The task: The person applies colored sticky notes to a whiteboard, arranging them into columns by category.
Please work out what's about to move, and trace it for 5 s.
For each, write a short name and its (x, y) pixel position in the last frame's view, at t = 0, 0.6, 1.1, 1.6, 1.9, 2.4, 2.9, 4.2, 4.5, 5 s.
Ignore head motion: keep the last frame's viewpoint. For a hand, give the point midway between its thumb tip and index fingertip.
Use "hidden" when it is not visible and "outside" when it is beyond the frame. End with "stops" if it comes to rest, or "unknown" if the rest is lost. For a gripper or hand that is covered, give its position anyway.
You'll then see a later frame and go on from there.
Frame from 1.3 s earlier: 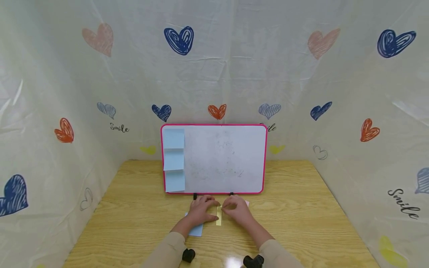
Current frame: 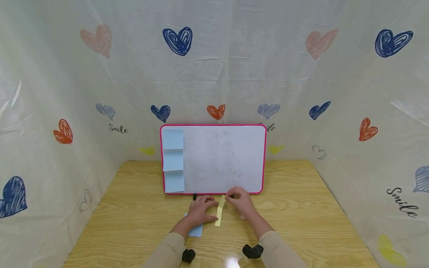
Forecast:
yellow sticky note strip: (222, 202) (222, 200) (221, 192) (218, 182) (216, 174) (214, 163) (209, 149) (202, 139) stops
left hand: (217, 214) (216, 213) (216, 214) (213, 208) (211, 199) (203, 181) (197, 161) (193, 139) (195, 141) (196, 142)
right hand: (224, 199) (222, 197) (221, 192) (217, 179) (216, 171) (212, 164) (208, 155) (200, 147) stops

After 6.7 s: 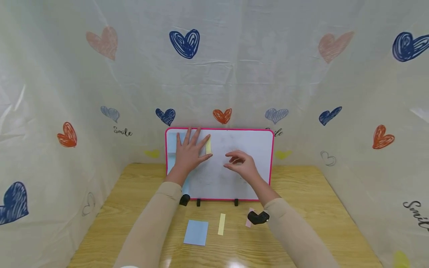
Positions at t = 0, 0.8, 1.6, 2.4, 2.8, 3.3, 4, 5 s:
left hand: (208, 146) (216, 166) (216, 191) (218, 215) (219, 220) (219, 223) stops
right hand: (223, 160) (229, 172) (229, 193) (224, 217) (223, 223) (222, 226) stops

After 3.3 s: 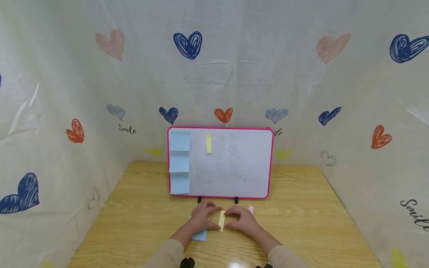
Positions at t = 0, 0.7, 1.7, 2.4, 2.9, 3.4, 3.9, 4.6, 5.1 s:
yellow sticky note strip: (222, 220) (222, 220) (222, 220) (222, 220) (223, 219) (224, 217) (225, 214) (228, 208) (228, 206)
right hand: (222, 223) (222, 225) (222, 224) (222, 226) (221, 225) (224, 218) (226, 213) (229, 204) (229, 201)

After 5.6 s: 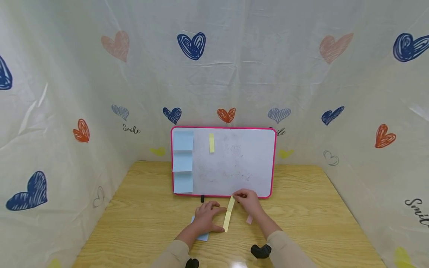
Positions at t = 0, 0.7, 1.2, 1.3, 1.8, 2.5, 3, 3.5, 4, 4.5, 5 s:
yellow sticky note strip: (231, 203) (233, 198) (231, 189) (229, 186) (223, 174) (215, 164) stops
left hand: (224, 221) (225, 222) (223, 218) (222, 215) (216, 199) (203, 173) (200, 163) (204, 162) stops
right hand: (232, 198) (233, 193) (231, 186) (230, 184) (226, 178) (215, 172) (211, 171) (211, 171) (211, 171) (210, 173) (214, 176)

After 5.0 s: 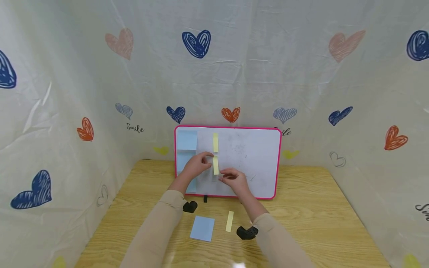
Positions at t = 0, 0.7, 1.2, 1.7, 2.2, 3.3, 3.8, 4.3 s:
left hand: (210, 162) (214, 165) (217, 170) (220, 182) (224, 199) (227, 222) stops
right hand: (217, 176) (225, 182) (229, 189) (233, 196) (234, 206) (230, 226) stops

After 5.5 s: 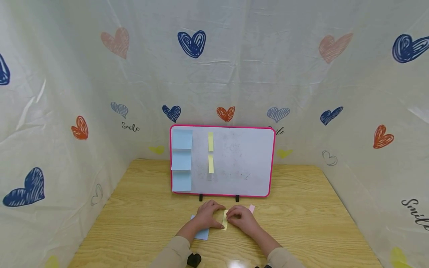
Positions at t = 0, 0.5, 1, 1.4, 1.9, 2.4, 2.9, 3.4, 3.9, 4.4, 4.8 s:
yellow sticky note strip: (225, 219) (226, 216) (228, 213) (229, 211) (228, 210) (230, 207) (231, 203) (231, 198) (227, 190) (221, 186) (217, 179)
left hand: (224, 220) (224, 221) (224, 222) (224, 222) (224, 221) (224, 222) (224, 221) (223, 222) (222, 216) (214, 202) (205, 188)
right hand: (224, 222) (227, 218) (230, 214) (229, 211) (229, 208) (230, 204) (232, 199) (231, 192) (227, 185) (222, 185) (217, 186)

